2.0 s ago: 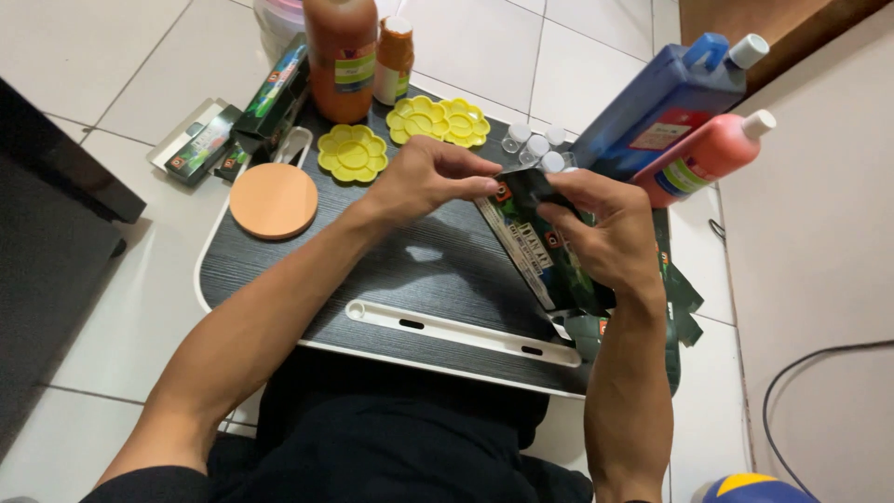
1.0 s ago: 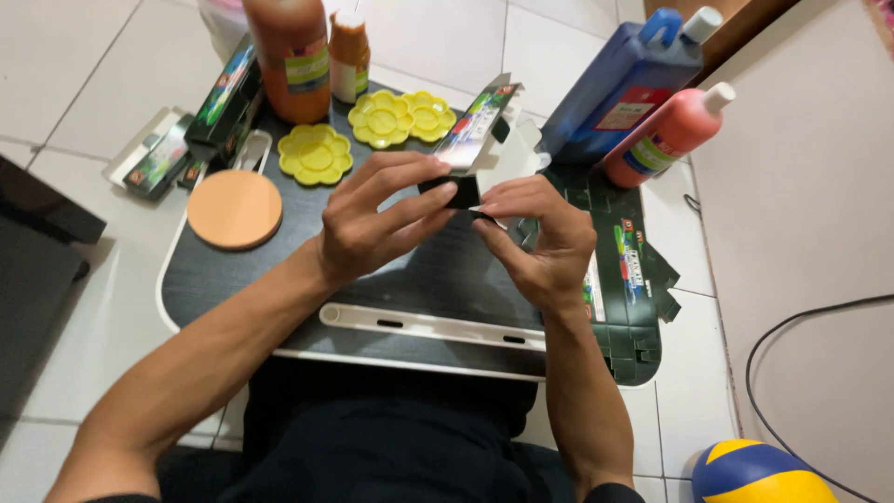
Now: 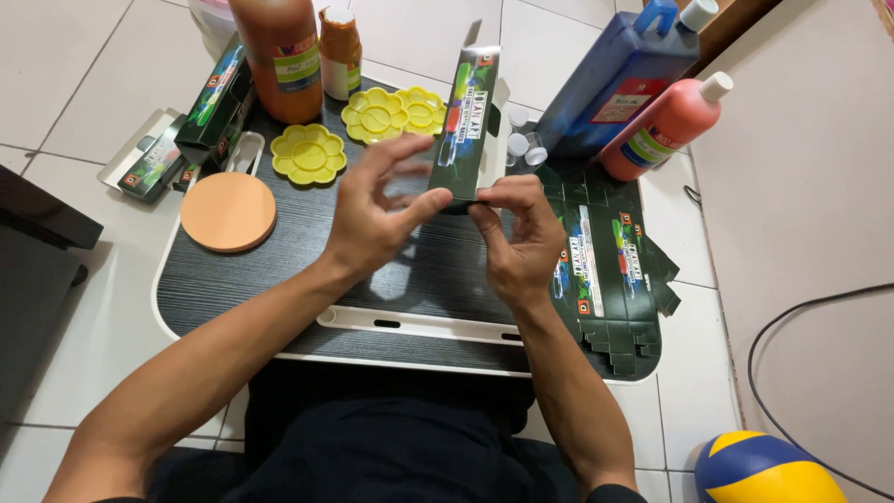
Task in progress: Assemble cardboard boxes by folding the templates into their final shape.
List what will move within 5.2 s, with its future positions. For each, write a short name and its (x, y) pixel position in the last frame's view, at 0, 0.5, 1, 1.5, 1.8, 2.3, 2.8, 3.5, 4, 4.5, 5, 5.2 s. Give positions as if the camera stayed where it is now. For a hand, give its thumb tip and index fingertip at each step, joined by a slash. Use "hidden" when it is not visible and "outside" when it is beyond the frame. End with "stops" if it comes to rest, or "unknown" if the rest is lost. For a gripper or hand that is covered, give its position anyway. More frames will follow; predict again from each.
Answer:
dark green printed cardboard box: (469, 129) (454, 110) (464, 114) (471, 118) (470, 122) (462, 130) (418, 154) (449, 183) (445, 186) (435, 199) stops
left hand: (447, 192)/(427, 136) (444, 195)/(426, 140) (442, 200)/(423, 145) (437, 199)/(427, 153) (440, 212)/(433, 159) (453, 208)/(446, 169) (440, 188)/(415, 158) (414, 199)/(427, 149) (418, 238)/(417, 236) (425, 234)/(422, 234) (431, 245)/(426, 242) (428, 235)/(423, 234)
right hand: (474, 201)/(483, 192) (466, 198)/(473, 193) (454, 208)/(456, 207) (453, 210)/(448, 210) (452, 210)/(450, 211) (451, 223)/(449, 230) (494, 206)/(488, 175) (467, 233)/(468, 200) (455, 245)/(454, 236) (434, 257)/(437, 257) (427, 254)/(433, 251) (432, 251)/(435, 250)

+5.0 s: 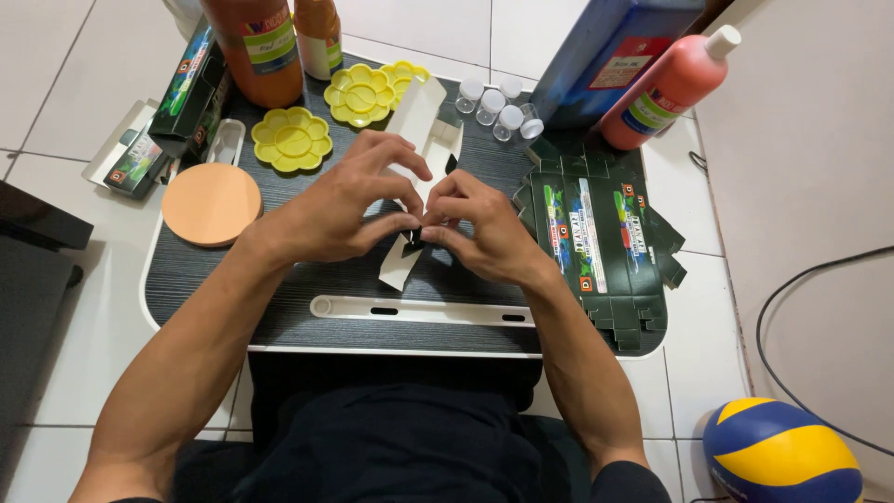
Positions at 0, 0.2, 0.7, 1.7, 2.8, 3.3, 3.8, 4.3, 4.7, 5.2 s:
dark green printed cardboard box: (425, 170) (424, 171) (424, 172) (424, 171) (439, 174) (470, 156) (473, 144) (470, 143) (444, 116) (452, 119)
left hand: (421, 224)/(416, 221) (416, 213)/(412, 212) (426, 226)/(416, 219) (430, 216)/(423, 212) (426, 217)/(434, 159) (457, 214)/(414, 166) (445, 193)/(432, 134) (412, 156)/(400, 106) (354, 117)/(352, 82) (389, 124)/(363, 88)
right hand: (418, 234)/(424, 230) (422, 231)/(426, 229) (422, 221)/(426, 223) (427, 210)/(428, 206) (432, 208)/(432, 206) (489, 170)/(481, 176) (462, 176)/(455, 175) (537, 158)/(557, 144) (519, 144)/(538, 140) (526, 145)/(544, 131)

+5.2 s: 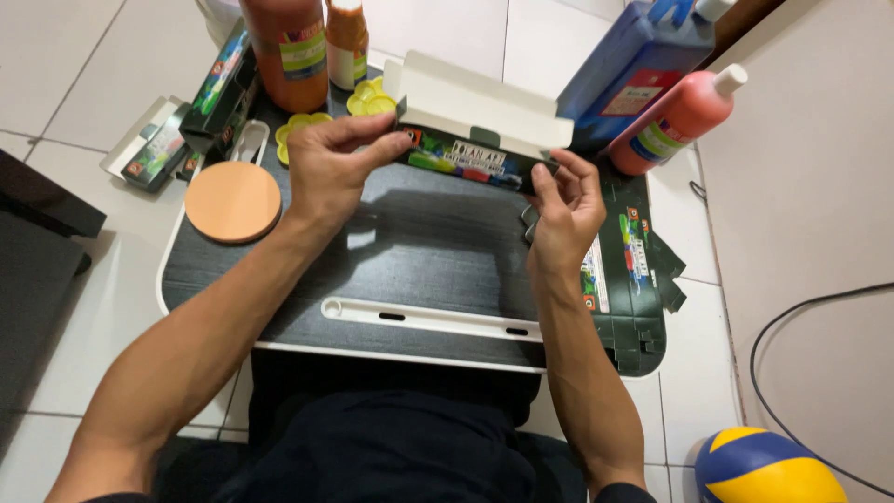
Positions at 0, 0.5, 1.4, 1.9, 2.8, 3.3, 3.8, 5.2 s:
dark green printed cardboard box: (471, 137) (469, 136) (477, 129) (463, 124) (457, 125) (463, 148) (455, 153) (440, 174)
left hand: (411, 138)/(389, 103) (411, 134)/(385, 99) (439, 174)/(418, 158) (441, 180)/(426, 172) (419, 154)/(382, 130) (408, 148)/(387, 101) (394, 138)/(381, 128) (394, 143)/(379, 144)
right hand: (539, 166)/(557, 154) (535, 166)/(551, 156) (421, 173)/(432, 170) (433, 176)/(440, 177) (559, 123)/(549, 133) (516, 170)/(513, 165) (514, 175)/(506, 166) (500, 160)/(503, 151)

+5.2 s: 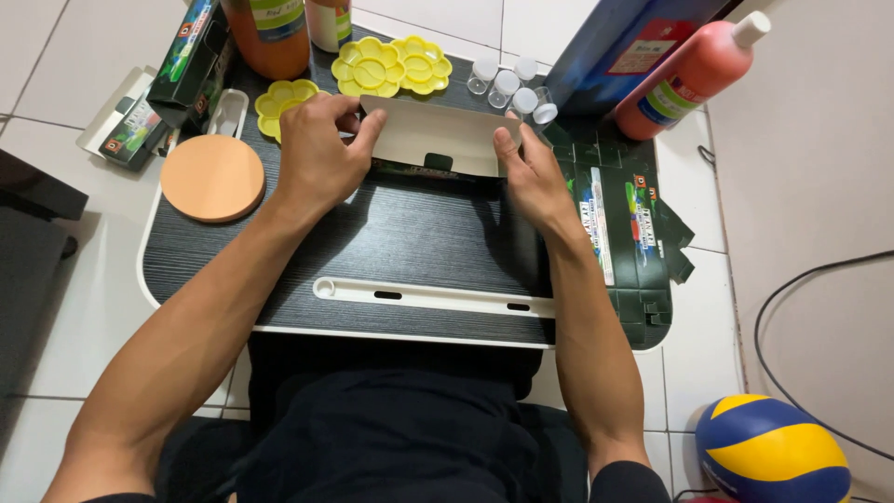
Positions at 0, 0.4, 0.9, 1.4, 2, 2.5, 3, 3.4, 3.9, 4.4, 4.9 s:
left hand: (384, 113)/(368, 114) (360, 97)/(345, 142) (368, 117)/(373, 105) (372, 140)/(377, 108) (385, 143)/(383, 116) (386, 146)/(382, 122) (385, 146)/(382, 120) (376, 153)/(378, 121) (379, 146)/(377, 120) (377, 163)/(376, 128) (367, 126)/(368, 108)
right hand: (499, 129)/(502, 119) (514, 128)/(504, 107) (502, 160)/(497, 128) (497, 162)/(499, 128) (496, 155)/(495, 130) (468, 156)/(491, 133) (462, 168)/(490, 133) (498, 171)/(496, 140) (504, 181)/(504, 149) (497, 183)/(498, 149) (498, 154)/(513, 125)

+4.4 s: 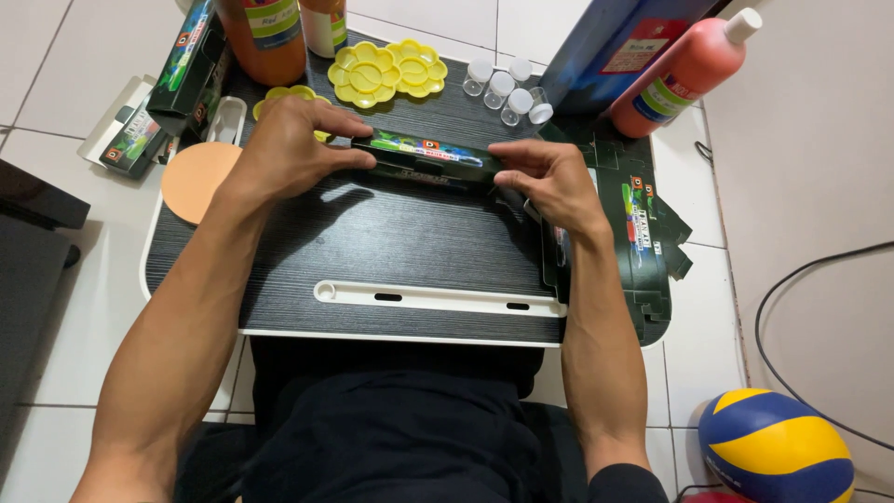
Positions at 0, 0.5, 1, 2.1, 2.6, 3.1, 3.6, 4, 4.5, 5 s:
dark green printed cardboard box: (429, 156) (424, 139) (419, 140) (441, 153) (448, 156) (456, 154) (426, 152) (426, 151) (422, 154) outside
left hand: (370, 164)/(369, 129) (359, 127)/(360, 109) (359, 132)/(358, 111) (387, 172)/(386, 133) (393, 175)/(395, 139) (395, 176)/(398, 143) (379, 165)/(375, 127) (376, 156)/(373, 129) (370, 162)/(370, 135) outside
right hand: (491, 181)/(491, 147) (490, 152)/(504, 123) (491, 148)/(500, 124) (508, 153)/(510, 124) (521, 152)/(517, 131) (536, 149)/(529, 128) (499, 154)/(497, 140) (488, 157)/(486, 143) (512, 142)/(512, 119) (507, 139)/(506, 140)

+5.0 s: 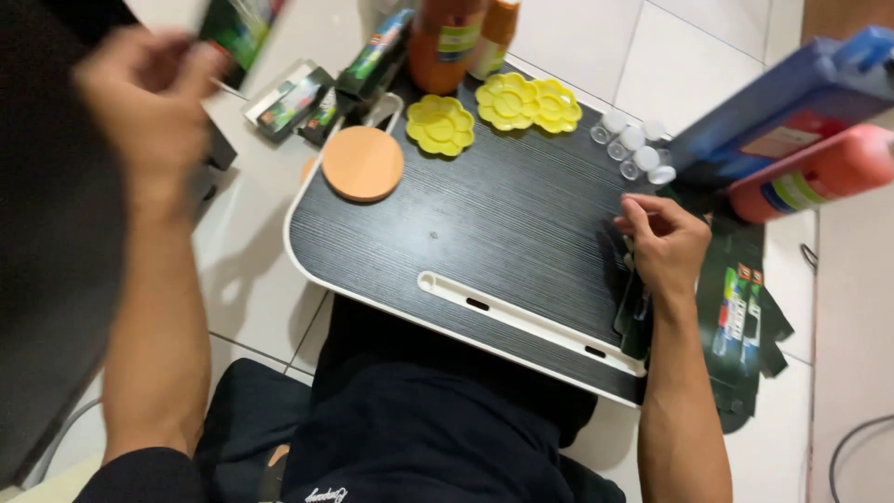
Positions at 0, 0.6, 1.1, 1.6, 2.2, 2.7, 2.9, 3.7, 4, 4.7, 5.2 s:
dark green printed cardboard box: (240, 31) (287, 92) (260, 104) stops
flat dark green box template: (705, 300) (705, 300) (705, 300) (700, 338) (688, 329) (701, 327) (693, 323) (663, 305) (657, 295) (656, 271) (684, 262)
flat dark green box template: hidden hidden hidden hidden hidden hidden hidden hidden hidden (766, 329) (777, 304)
left hand: (214, 48)/(192, 37) (281, 107)/(266, 103) (551, 208)/(556, 198) (540, 242)/(536, 240) (533, 239)/(531, 236) (529, 237)/(525, 236) (528, 236)/(525, 237) (586, 275)/(577, 240) (582, 262)/(571, 246) (574, 247)/(573, 247) (580, 242)/(579, 235)
right hand: (627, 199)/(625, 199) (620, 208)/(622, 203) (660, 237)/(680, 223) (682, 330)/(778, 330) (690, 340)/(789, 318) (741, 342)/(770, 339) (762, 347)/(793, 345) (752, 323)/(763, 307) (715, 340)/(738, 328) (768, 337)/(776, 344) (748, 313)/(762, 316)

